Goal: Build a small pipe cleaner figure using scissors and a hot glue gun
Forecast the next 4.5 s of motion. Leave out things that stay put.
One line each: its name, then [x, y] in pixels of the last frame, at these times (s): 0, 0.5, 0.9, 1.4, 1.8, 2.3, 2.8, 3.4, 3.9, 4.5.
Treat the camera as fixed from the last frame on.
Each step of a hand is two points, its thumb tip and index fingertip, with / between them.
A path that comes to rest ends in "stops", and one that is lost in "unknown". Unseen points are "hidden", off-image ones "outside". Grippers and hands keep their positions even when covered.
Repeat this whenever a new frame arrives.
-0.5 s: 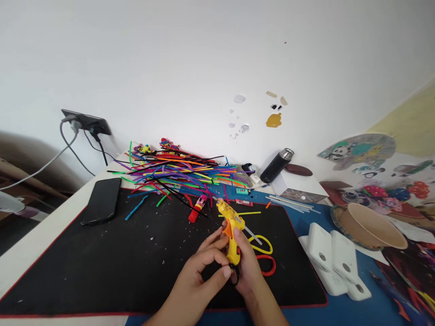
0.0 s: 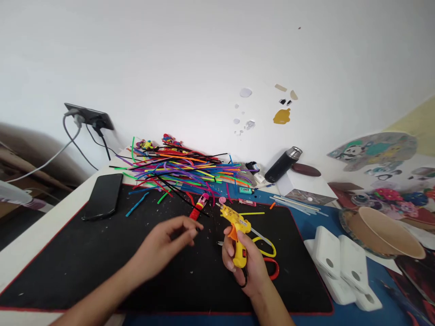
yellow hot glue gun: [237, 226] [238, 223] [233, 219] [228, 214] [230, 217] [228, 219] [227, 219] [224, 218] stops
black pipe cleaner: [178, 193] [176, 189] [171, 174] [179, 176] stops
left hand: [201, 232]/[197, 242] [191, 201]/[188, 207] [172, 187]/[169, 190] [187, 198]/[186, 201] [194, 214]/[193, 218] [199, 218]/[202, 219] stops
right hand: [238, 229]/[225, 233] [237, 221]/[225, 226] [230, 218]/[221, 227] [222, 212]/[218, 222] [223, 217]/[219, 228] [222, 220]/[219, 231] [220, 221]/[223, 241] [219, 220]/[217, 234] stops

